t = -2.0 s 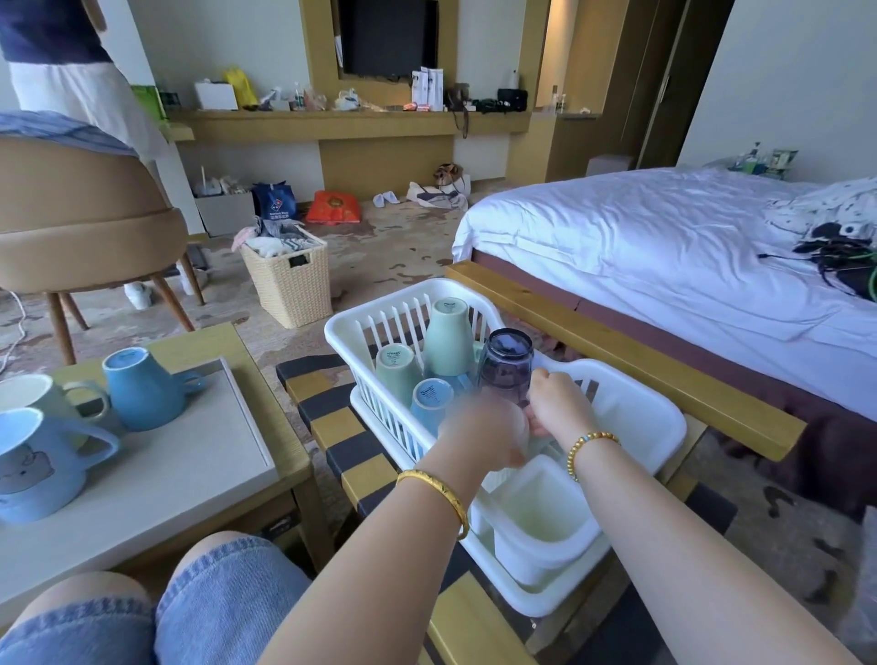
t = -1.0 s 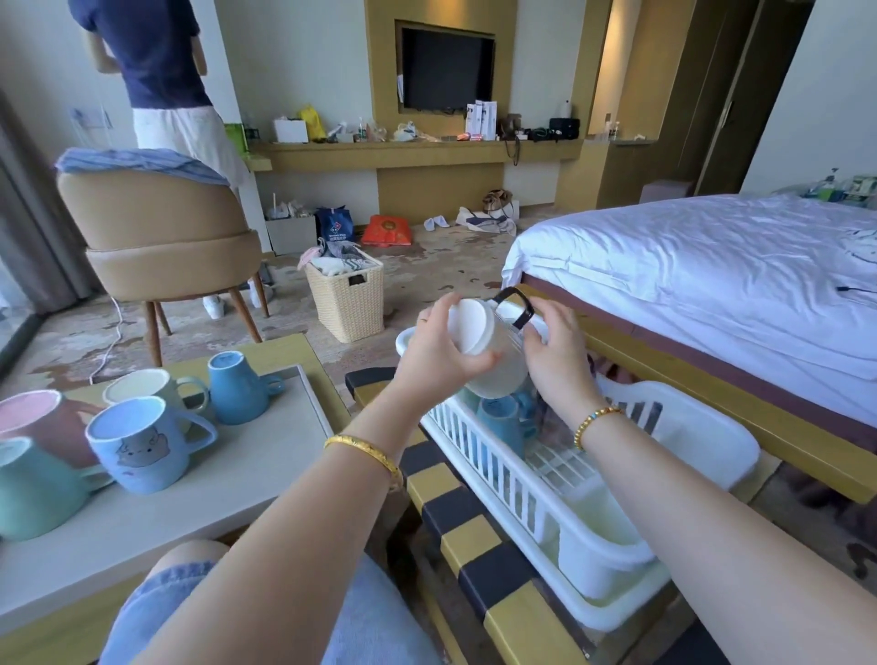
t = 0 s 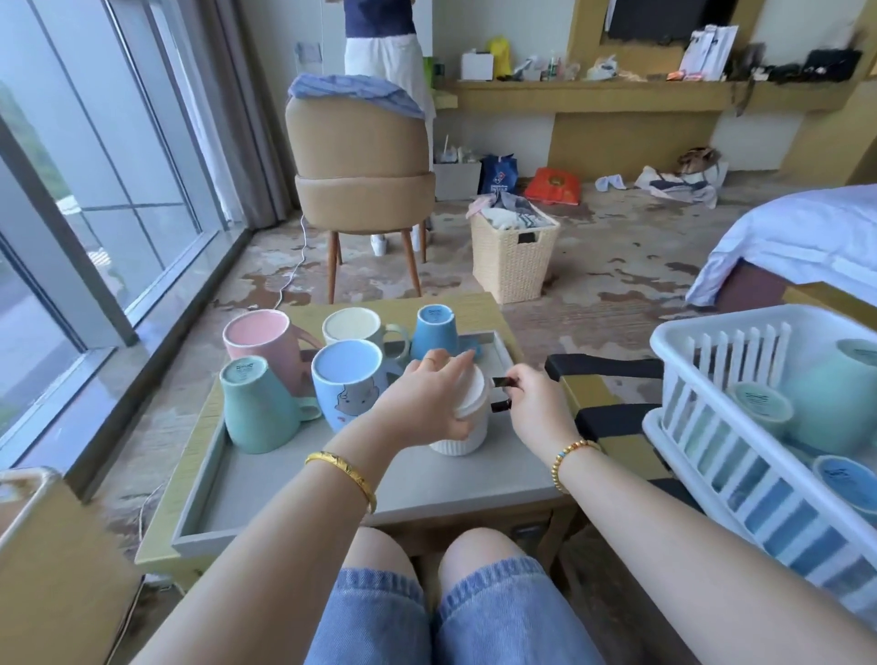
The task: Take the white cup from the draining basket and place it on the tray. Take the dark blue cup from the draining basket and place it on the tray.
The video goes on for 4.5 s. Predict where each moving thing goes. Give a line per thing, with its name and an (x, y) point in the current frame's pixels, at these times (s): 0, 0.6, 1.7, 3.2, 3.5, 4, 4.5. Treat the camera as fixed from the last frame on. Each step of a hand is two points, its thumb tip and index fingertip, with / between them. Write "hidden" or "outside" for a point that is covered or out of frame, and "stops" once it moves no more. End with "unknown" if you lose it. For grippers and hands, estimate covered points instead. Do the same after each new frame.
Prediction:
white ribbed mug with black handle: (463, 414) (448, 391) stops
light blue cartoon mug: (348, 383) (369, 397) (358, 382) (346, 388) stops
left hand: (473, 423)/(471, 346) (381, 350)/(363, 319) (377, 374)/(344, 341) (432, 374)/(425, 334) (649, 371)/(642, 355) (808, 444)/(794, 428) (789, 435)/(788, 429)
right hand: (508, 381)/(500, 384) (440, 389)/(475, 342) (432, 388)/(469, 337) (513, 364)/(510, 350) (694, 352)/(705, 381) (866, 451)/(811, 423) (802, 515)/(802, 469)

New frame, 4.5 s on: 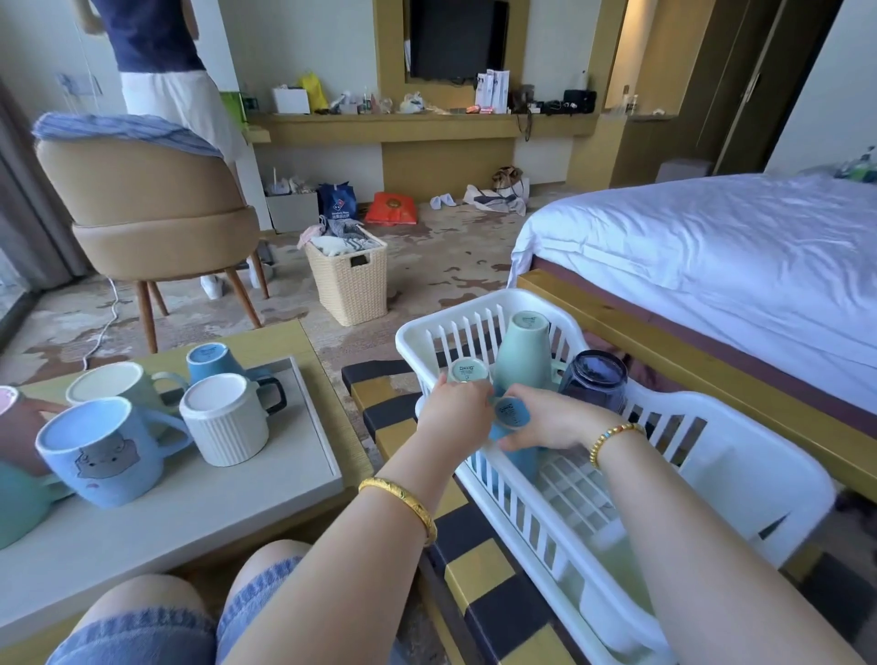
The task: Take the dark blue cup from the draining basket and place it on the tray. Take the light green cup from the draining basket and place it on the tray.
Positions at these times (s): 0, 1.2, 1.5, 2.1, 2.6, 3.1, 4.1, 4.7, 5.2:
dark blue tapered mug: (514, 433) (42, 485) outside outside outside outside outside stops
light green tapered mug: (469, 374) (469, 374) (469, 374) (469, 374) (469, 374) (469, 374) (469, 374) (469, 383) (469, 333)
left hand: (474, 390)/(484, 386) (65, 492)/(22, 448) outside outside outside outside (484, 398)/(463, 379) (468, 392)/(460, 367) (455, 377)/(422, 331)
right hand: (492, 447)/(499, 412) outside/(6, 440) outside (57, 538)/(43, 538) (36, 547)/(50, 544) (35, 529)/(40, 508) (499, 369)/(504, 351) (469, 395)/(469, 374) (453, 328)/(471, 293)

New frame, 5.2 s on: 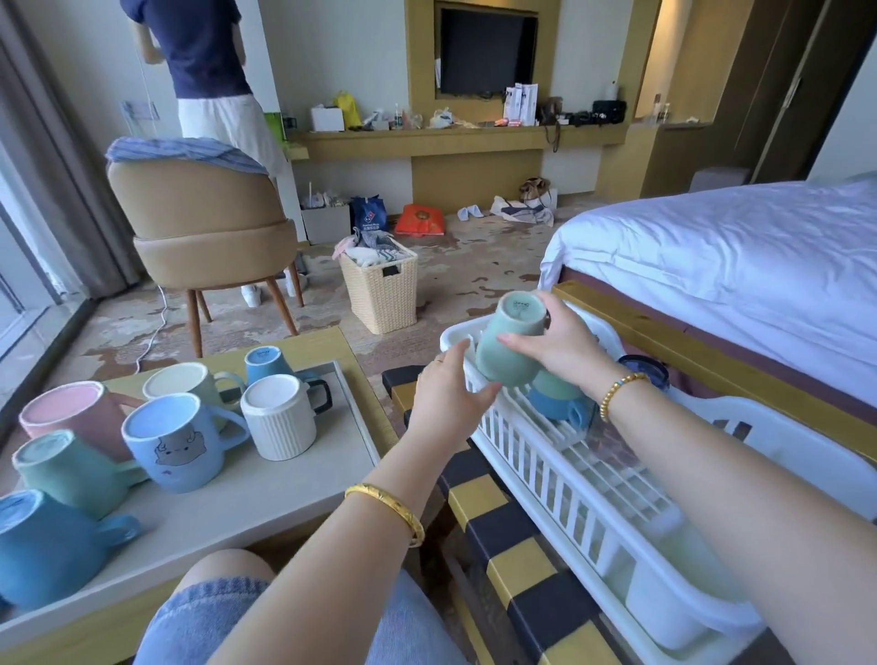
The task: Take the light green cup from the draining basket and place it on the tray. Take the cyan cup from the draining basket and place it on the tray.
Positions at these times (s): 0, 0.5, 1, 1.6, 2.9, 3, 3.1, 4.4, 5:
light green tapered mug: (511, 339) (316, 374) (180, 490) (179, 505) (187, 501) (188, 500) (186, 500) (170, 494) (170, 494)
cyan-green tapered mug: (555, 384) (555, 384) (555, 384) (555, 384) (555, 384) (555, 384) (555, 384) (555, 350) (549, 346)
left hand: (498, 380)/(465, 337) (320, 397)/(291, 350) (127, 473)/(151, 455) (191, 484)/(165, 457) (189, 475)/(159, 446) (188, 476)/(156, 446) (183, 462)/(140, 437) (524, 382)/(530, 357) (534, 383)/(512, 342)
right hand: (496, 334)/(513, 301) (288, 386)/(305, 334) (144, 503)/(163, 453) (240, 500)/(246, 495) (267, 486)/(251, 480) (258, 490)/(250, 487) (257, 485)/(254, 488) (535, 348)/(580, 319) (531, 331)/(560, 313)

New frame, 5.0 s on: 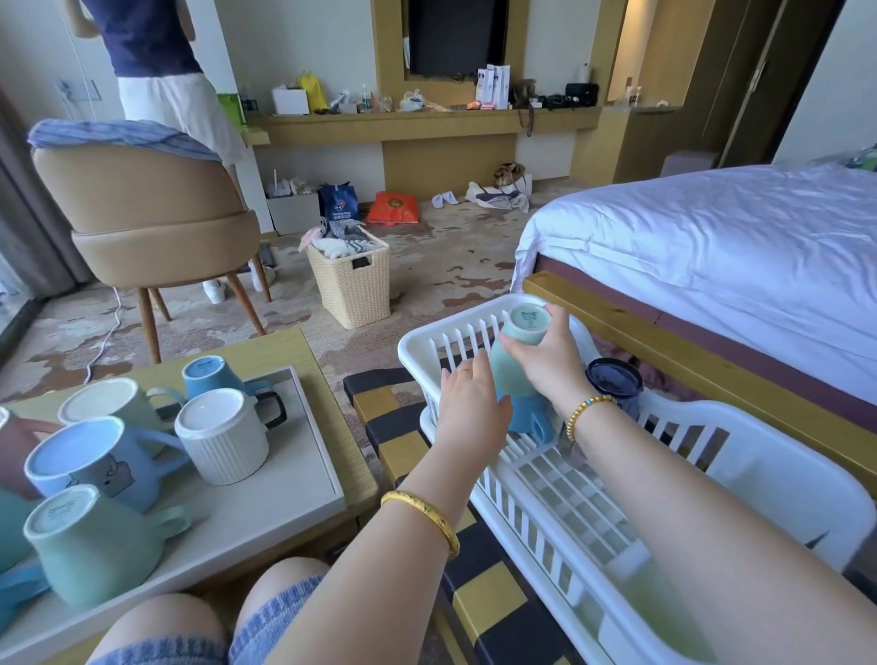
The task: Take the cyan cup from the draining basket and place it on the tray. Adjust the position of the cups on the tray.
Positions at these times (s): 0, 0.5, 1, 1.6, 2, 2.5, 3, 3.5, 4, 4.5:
cyan-green tapered mug: (519, 348) (400, 317) (225, 459) (212, 495) (213, 497) (227, 494) (232, 492) (211, 503) stops
pink mug: (14, 450) (14, 450) (14, 450) (14, 450) (14, 450) (14, 450) (14, 450) (14, 450) (14, 450) outside
left hand: (503, 391)/(479, 346) (412, 355)/(363, 301) (191, 474)/(207, 434) (173, 481)/(192, 453) (226, 471)/(197, 444) (235, 461)/(200, 447) (234, 460)/(198, 449) (182, 437)/(161, 419) outside outside
right hand: (499, 333)/(530, 312) (377, 316)/(409, 268) (190, 459)/(220, 409) (178, 496)/(211, 445) (291, 480)/(292, 446) (296, 481)/(289, 458) (311, 486)/(285, 443) (276, 442)/(256, 411) (36, 408)/(20, 399) (8, 445)/outside

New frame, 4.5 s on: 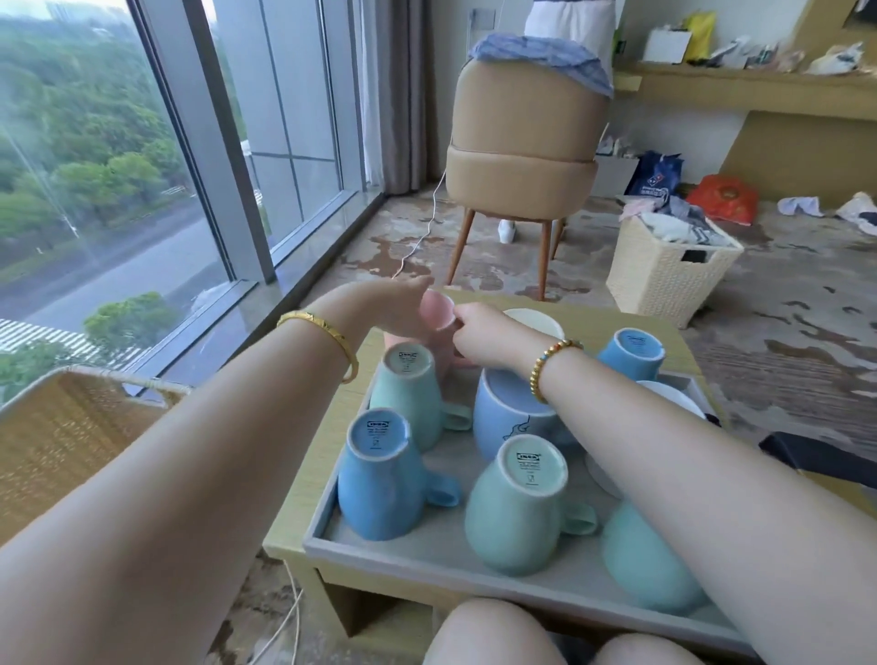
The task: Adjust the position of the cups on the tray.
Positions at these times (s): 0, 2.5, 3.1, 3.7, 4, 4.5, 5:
left hand: (436, 338)/(428, 272) (433, 373)/(410, 344) (384, 466)/(401, 393) (420, 456)/(387, 406) (427, 454)/(388, 409) (418, 457)/(378, 406) (412, 453)/(374, 403)
right hand: (455, 340)/(444, 338) (451, 402)/(427, 408) (421, 513)/(401, 498) (403, 521)/(423, 468) (410, 523)/(425, 468) (412, 534)/(417, 481) (415, 525)/(409, 474)

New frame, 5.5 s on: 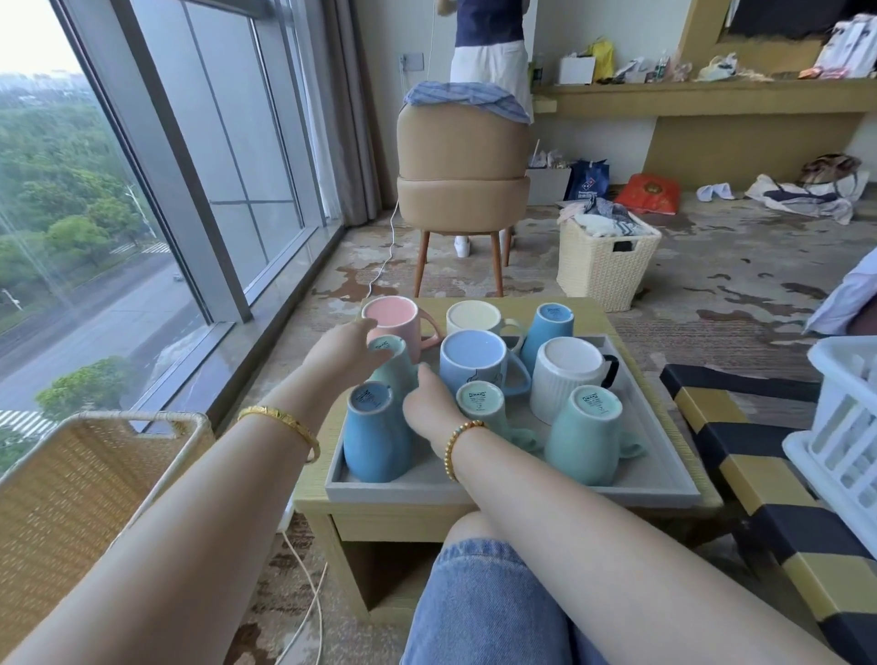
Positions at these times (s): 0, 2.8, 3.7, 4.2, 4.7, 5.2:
light green tapered mug: (484, 411) (484, 411) (484, 411) (484, 411) (484, 411) (482, 439)
light blue cartoon mug: (473, 359) (473, 359) (475, 358) (452, 366) (458, 362) (460, 355)
left hand: (389, 345)/(371, 315) (448, 310)/(443, 315) (470, 361)/(471, 349) (440, 374)/(439, 362) (447, 362)/(435, 376) (484, 385)/(474, 380)
right hand: (416, 400)/(413, 378) (488, 323)/(483, 325) unknown

